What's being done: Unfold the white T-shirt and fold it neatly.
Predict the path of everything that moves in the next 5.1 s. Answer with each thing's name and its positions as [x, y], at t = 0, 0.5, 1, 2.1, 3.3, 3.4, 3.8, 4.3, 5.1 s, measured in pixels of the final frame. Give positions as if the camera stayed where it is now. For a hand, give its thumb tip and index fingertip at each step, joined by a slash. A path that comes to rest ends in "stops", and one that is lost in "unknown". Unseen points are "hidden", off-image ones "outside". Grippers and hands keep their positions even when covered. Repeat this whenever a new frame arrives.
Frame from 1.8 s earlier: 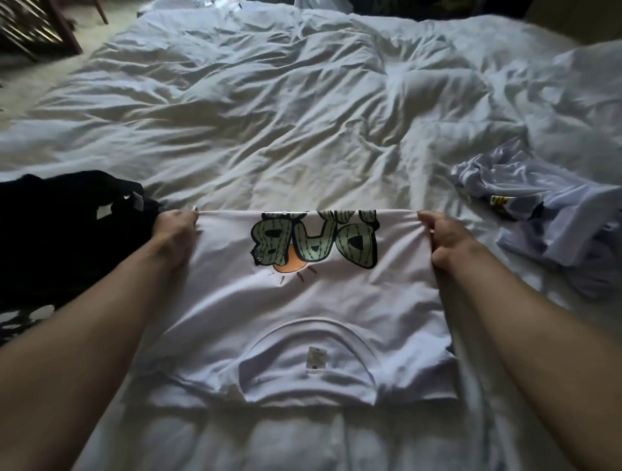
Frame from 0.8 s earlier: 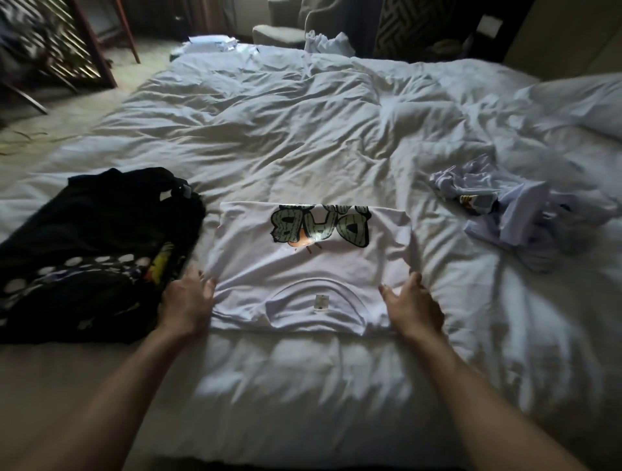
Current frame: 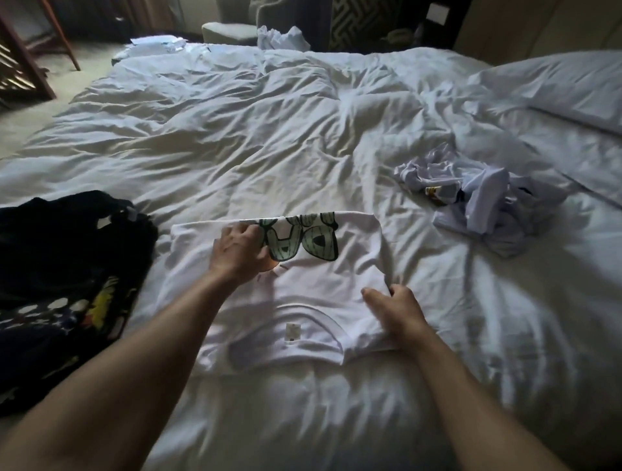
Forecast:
white T-shirt with green cactus lettering: [284, 289] [320, 285] [400, 288] [113, 391] [205, 381] [213, 379] [305, 326] [305, 317] [245, 400]
left hand: [270, 248]/[260, 232] [379, 224]/[358, 229] [450, 193]/[455, 175] [83, 155]/[105, 142] [216, 277]/[190, 293] [224, 278]/[195, 294] [258, 245]/[256, 246] [259, 234]/[267, 226] [148, 328]/[158, 314]
right hand: [358, 288]/[371, 297] [372, 309]/[370, 308] [487, 283]/[481, 281] [36, 384]/[56, 351] [256, 390]/[259, 384] [269, 379]/[273, 377] [366, 291]/[376, 295] [371, 286]/[371, 282] [298, 402]/[302, 390]

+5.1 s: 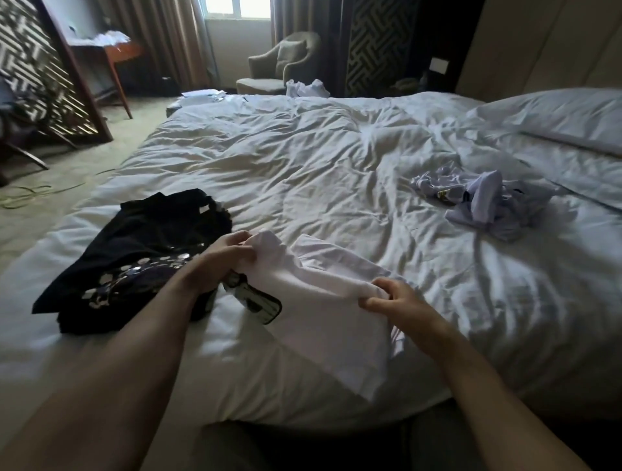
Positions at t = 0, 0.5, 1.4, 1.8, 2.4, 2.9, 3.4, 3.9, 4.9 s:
white T-shirt with green cactus lettering: [321, 306] [337, 295] [337, 301] [337, 277] [333, 282] [314, 278] [323, 265] [318, 270] [323, 244]
left hand: [257, 258]/[261, 252] [304, 240]/[302, 243] [314, 240]/[309, 248] [276, 278]/[262, 284] [319, 247]/[313, 253] [288, 250]/[279, 259] [302, 258]/[295, 251] [288, 259]/[274, 261] [320, 260]/[307, 255]
right hand: [358, 304]/[359, 300] [388, 284]/[390, 277] [385, 282]/[394, 291] [336, 228]/[340, 224] [374, 252]/[386, 265] [330, 239]/[345, 239] [351, 264]/[358, 254] [344, 262]/[359, 257] [330, 269]/[337, 260]

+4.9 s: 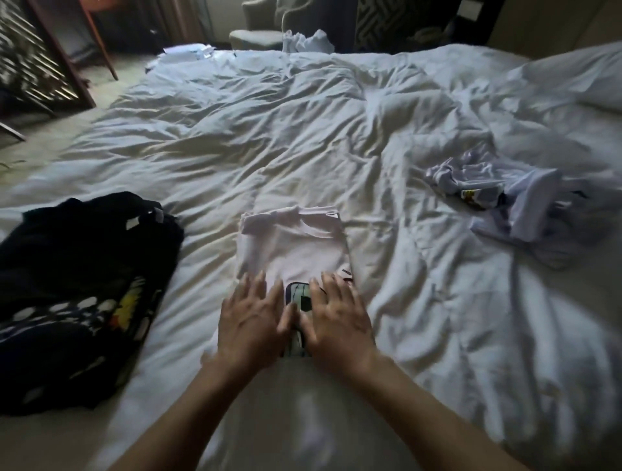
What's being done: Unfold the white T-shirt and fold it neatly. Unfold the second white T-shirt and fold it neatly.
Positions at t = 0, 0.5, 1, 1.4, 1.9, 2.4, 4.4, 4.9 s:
white T-shirt with Sakura cartoon print: [535, 209] [535, 209] [535, 209] [547, 198] [547, 221] [527, 273] outside outside
left hand: [289, 303]/[276, 287] [273, 314]/[260, 286] [315, 288]/[302, 292] [438, 241]/[423, 232] [500, 209]/[492, 228] [508, 300]/[503, 290] outside unknown
right hand: [302, 316]/[318, 293] [310, 323]/[330, 283] [367, 279]/[376, 259] [505, 212]/[566, 187] [502, 242]/[505, 245] [586, 284]/[570, 304] outside unknown

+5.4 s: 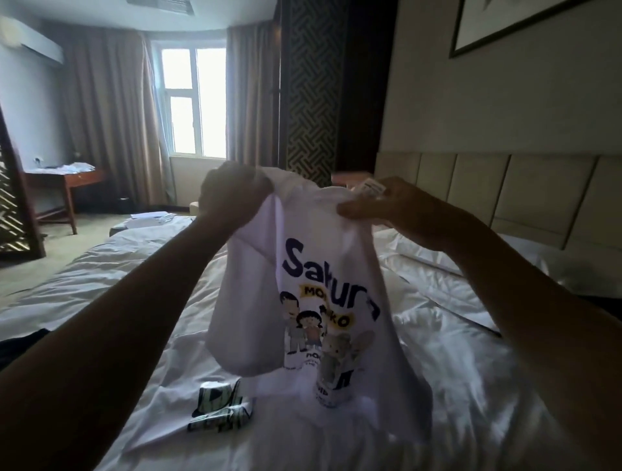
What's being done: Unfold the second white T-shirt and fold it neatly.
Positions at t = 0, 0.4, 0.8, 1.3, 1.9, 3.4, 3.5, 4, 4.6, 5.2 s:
white T-shirt with Sakura cartoon print: [316, 316] [300, 337] [287, 340] [321, 348] [371, 357] [339, 387] [347, 383] [352, 399] [350, 398] [351, 409]
left hand: [265, 174]/[256, 197] [315, 202]/[301, 181] [283, 205]/[282, 219] [352, 180]/[313, 171] [274, 244]/[280, 249] [282, 315]/[279, 319] [303, 304]/[300, 306] [330, 349]/[325, 342] [325, 336]/[320, 345] [305, 316]/[303, 317]
right hand: [341, 208]/[332, 211] [305, 187]/[318, 201] [291, 187]/[294, 191] [370, 138]/[392, 53] [408, 196]/[420, 199] [394, 312]/[400, 313] [395, 304]/[403, 306] [371, 332]/[386, 333] [352, 318]/[353, 331] [383, 326]/[382, 320]

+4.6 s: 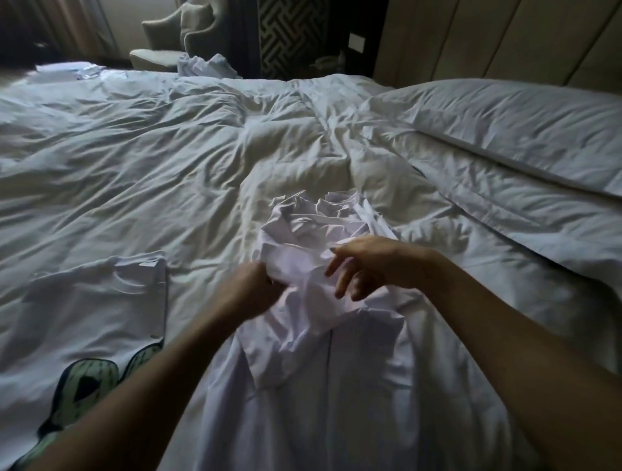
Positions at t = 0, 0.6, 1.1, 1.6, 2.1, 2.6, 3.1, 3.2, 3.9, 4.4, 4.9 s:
white T-shirt with Sakura cartoon print: [321, 374] [324, 365] [321, 365] [319, 373] [313, 369] [321, 342] [320, 353] [320, 353] [318, 359] [324, 386] [325, 419]
left hand: [286, 279]/[278, 291] [261, 235]/[260, 234] [259, 244]/[244, 225] [299, 284]/[289, 258] [282, 226]/[264, 233] [272, 191]/[268, 198] [305, 283]/[296, 255] [307, 290]/[297, 261] [247, 406]/[208, 394] [182, 467]/outside outside
right hand: [332, 252]/[332, 274] [382, 248]/[380, 238] [313, 281]/[315, 255] [374, 322]/[359, 310] [358, 240]/[374, 232] [374, 201]/[376, 204] [334, 286]/[331, 264] [345, 286]/[339, 264] [372, 402]/[415, 386] [475, 455]/[469, 460] outside

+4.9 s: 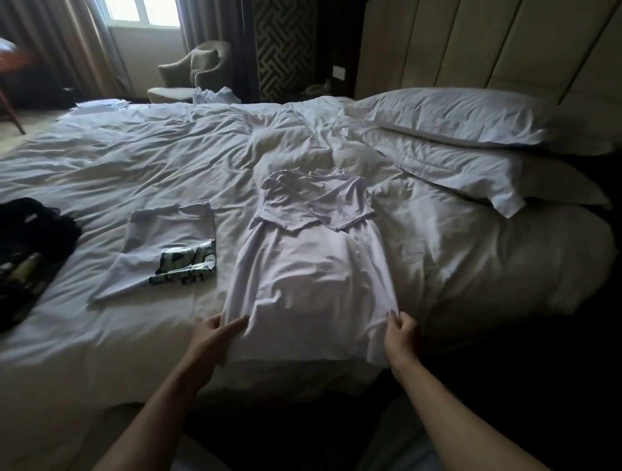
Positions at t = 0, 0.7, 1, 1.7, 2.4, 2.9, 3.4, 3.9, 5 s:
white T-shirt with Sakura cartoon print: [313, 260] [313, 260] [315, 260] [316, 259] [313, 263] [314, 264] [313, 273] [314, 277] [314, 260]
left hand: [252, 320]/[249, 321] [214, 316]/[213, 319] [204, 301]/[213, 296] [203, 296]/[206, 297] [228, 331]/[224, 337] [252, 279]/[228, 276] [275, 198]/[258, 192] [271, 187]/[268, 191] unknown
right hand: [391, 314]/[391, 328] [402, 313]/[402, 321] [412, 291]/[401, 293] [387, 305]/[391, 306] [379, 336]/[385, 341] [362, 283]/[388, 275] [352, 199]/[374, 197] [355, 186]/[364, 188] [365, 163]/[367, 160]

